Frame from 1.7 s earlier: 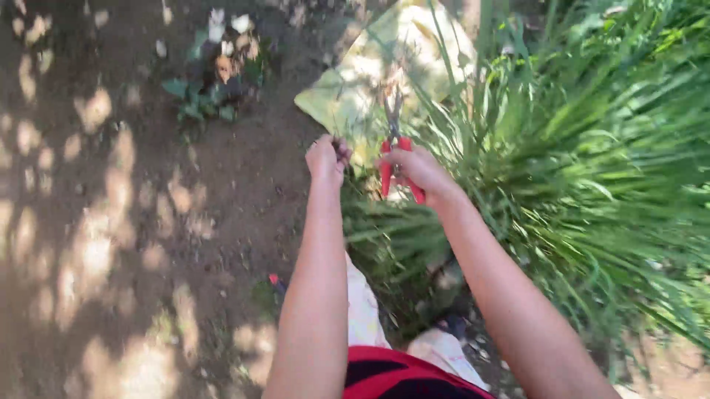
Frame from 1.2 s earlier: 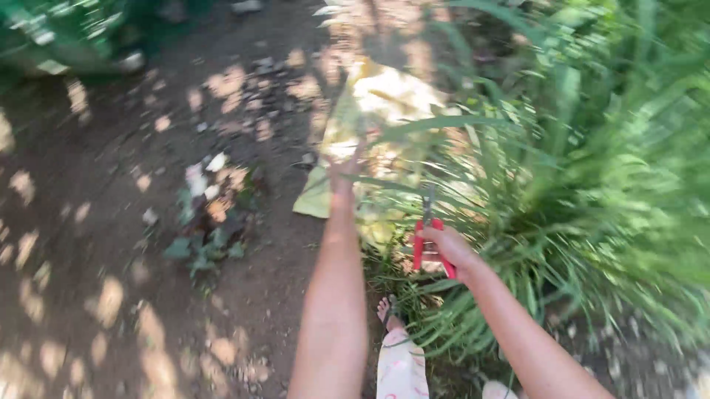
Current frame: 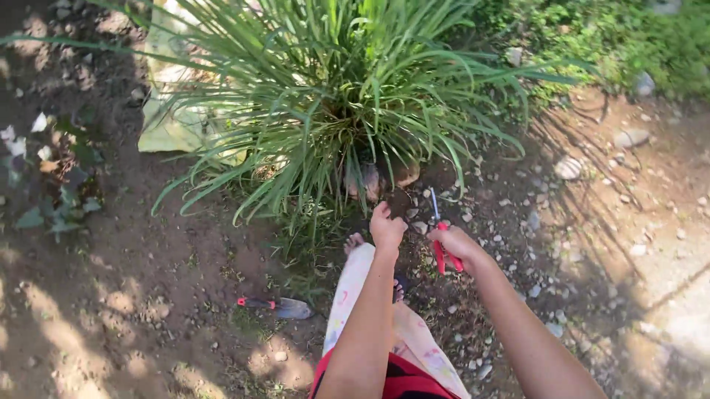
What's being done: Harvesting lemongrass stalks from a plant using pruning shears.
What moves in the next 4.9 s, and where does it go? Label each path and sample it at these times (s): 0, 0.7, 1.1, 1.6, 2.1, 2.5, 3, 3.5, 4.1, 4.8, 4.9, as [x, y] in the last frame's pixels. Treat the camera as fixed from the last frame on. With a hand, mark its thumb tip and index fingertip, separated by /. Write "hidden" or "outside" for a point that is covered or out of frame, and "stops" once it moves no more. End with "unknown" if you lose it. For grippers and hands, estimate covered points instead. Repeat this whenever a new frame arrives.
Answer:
red-handled pruning shears: [440, 229] [343, 170] [342, 189] stops
left hand: [397, 216]/[387, 202] [340, 171]/[336, 163] [334, 166]/[329, 160] [351, 163]/[349, 163] [340, 155]/[330, 151] [334, 147]/[327, 139] [330, 145]/[329, 146] [332, 148]/[329, 145] [345, 154]/[344, 148] [349, 142]/[358, 147] [351, 150]/[357, 150]
right hand: [430, 236]/[431, 243] [363, 179]/[373, 166] [353, 189]/[353, 167] [345, 142]/[343, 145] [341, 144]/[342, 149] [341, 144]/[343, 146] [350, 153]/[350, 155] [362, 166]/[360, 168] [345, 140]/[344, 140] [357, 152]/[357, 156] [360, 156]/[361, 163]

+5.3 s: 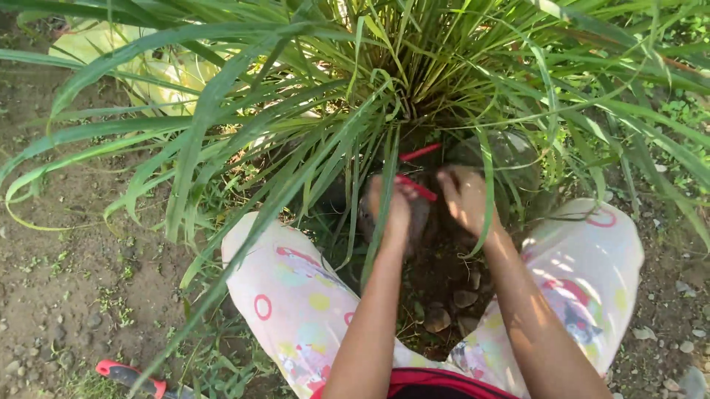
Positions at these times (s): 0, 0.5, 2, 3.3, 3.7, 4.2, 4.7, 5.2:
red-handled pruning shears: [408, 170] [402, 158] [555, 112] [545, 288] outside hidden hidden hidden
thin dry lemongrass strands: hidden hidden [413, 157] [335, 263] [291, 294] [239, 287] [90, 211] [11, 88]
left hand: [395, 176]/[403, 175] [391, 183]/[389, 181] [436, 78]/[443, 63] [346, 279]/[346, 261] [300, 304]/[312, 290] [221, 324]/[240, 321] [23, 238]/[28, 232] outside
right hand: [436, 184]/[440, 190] [393, 192]/[401, 158] [488, 144]/[494, 129] [416, 214]/[419, 204] [363, 292]/[355, 270] [264, 265]/[261, 250] [11, 87]/[22, 96] outside

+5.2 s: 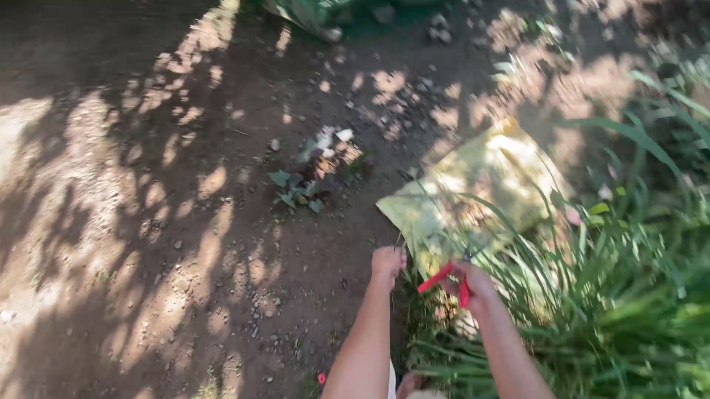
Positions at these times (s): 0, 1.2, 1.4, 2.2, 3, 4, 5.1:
red-handled pruning shears: [457, 273] [424, 381] outside outside outside outside outside
garden trowel with red and black handle: [323, 380] [323, 380] [323, 380] outside outside [415, 389] outside
left hand: [399, 247]/[405, 252] [417, 349]/[415, 354] [408, 398]/outside outside outside outside [518, 374]/[515, 377]
right hand: [457, 261]/[449, 261] [421, 367]/[421, 364] outside outside outside outside outside

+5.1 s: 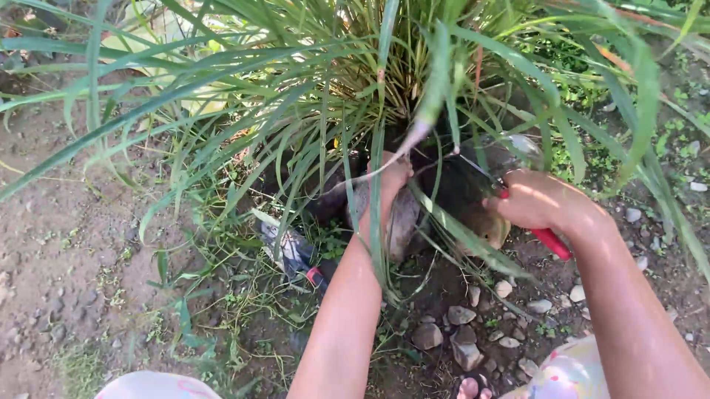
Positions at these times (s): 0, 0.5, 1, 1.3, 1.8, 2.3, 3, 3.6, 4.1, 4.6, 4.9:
red-handled pruning shears: [508, 197] [486, 184] [372, 293] [347, 278] stops
lemongrass stalk with green leaves: [402, 175] [335, 223] [258, 267] [247, 265] [237, 252] [253, 232] [226, 248] [194, 294] [149, 296] stops
handful of dry brown leaf sheaths: hidden hidden hidden hidden hidden hidden [326, 146] [298, 166] [209, 211] [266, 198] [223, 198]
left hand: [407, 157]/[407, 165] [332, 235]/[335, 232] [224, 272]/[228, 257] [205, 284]/[210, 266] [166, 263]/[202, 251] [212, 238]/[220, 231] [185, 245]/[189, 237] [170, 277]/[171, 271] [201, 226]/[235, 209] [246, 210]/[256, 212] [215, 184]/[228, 193]
right hand: [490, 204]/[519, 204] [464, 195]/[483, 184] [346, 308]/[362, 268] [219, 254]/[210, 242] [188, 226]/[196, 218] [221, 214]/[223, 215] [320, 150]/[320, 152] [291, 173]/[295, 185] [185, 173]/[187, 192] [266, 180]/[271, 182] [224, 202]/[226, 198]

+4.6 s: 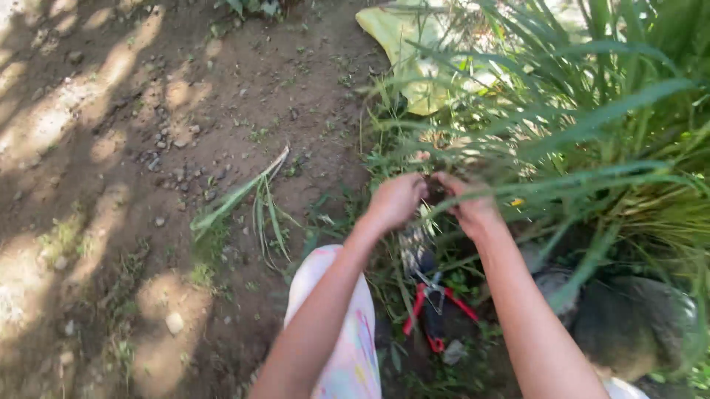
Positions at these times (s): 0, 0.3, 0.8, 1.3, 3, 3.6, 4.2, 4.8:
red-handled pruning shears: [433, 295] [433, 295] [433, 295] [433, 295] [433, 295] [439, 340] [574, 374] [591, 364]
garden trowel with red and black handle: [423, 277] [423, 277] [423, 277] [423, 277] [423, 277] [410, 256] [385, 235] [385, 235]
yellow sack: [455, 44] [455, 44] [455, 44] [448, 14] [608, 116] stops
handful of dry brown leaf sheaths: [433, 188] [412, 165] [373, 118] hidden hidden hidden hidden hidden
left hand: [422, 185]/[420, 191] [409, 153]/[404, 165] [369, 92]/[377, 103] [369, 80]/[363, 76] [440, 300]/[435, 293] [417, 276]/[407, 275] [502, 337]/[497, 361] [534, 337]/[528, 335]
right hand: [442, 178]/[441, 182] [423, 169]/[423, 167] [375, 116]/[373, 115] [418, 101]/[427, 106] [443, 319]/[444, 320] [441, 339]/[458, 325] [577, 375]/[557, 359] [575, 355]/[559, 354]

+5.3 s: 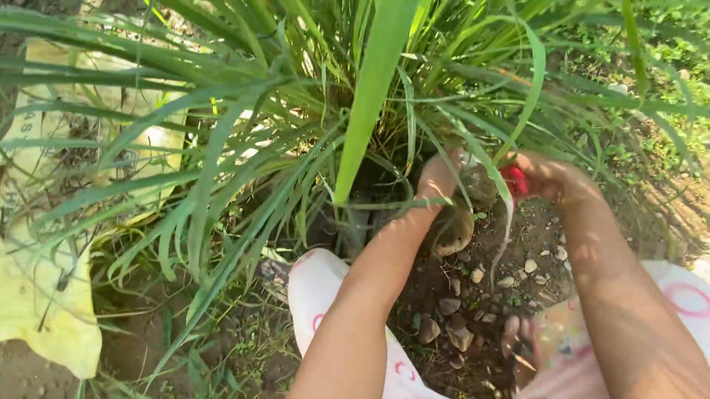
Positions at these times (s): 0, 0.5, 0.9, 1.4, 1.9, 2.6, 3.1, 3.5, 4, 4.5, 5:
red-handled pruning shears: [510, 177] [480, 176] [429, 198] [388, 187] stops
left hand: [458, 168]/[467, 148] [382, 93]/[397, 65] [345, 89]/[376, 62] [346, 91]/[372, 60] [350, 88]/[369, 57] [344, 82]/[362, 53] [352, 85]/[370, 57] [343, 88]/[367, 57] stops
right hand: [503, 156]/[501, 172] [460, 185]/[480, 177] [421, 209]/[439, 191] [407, 121]/[416, 122] [410, 114]/[407, 103] [412, 131]/[419, 144] [382, 118]/[384, 120] [405, 121]/[406, 124] [396, 126]/[397, 128] [373, 111]/[372, 117] [429, 123]/[426, 120]

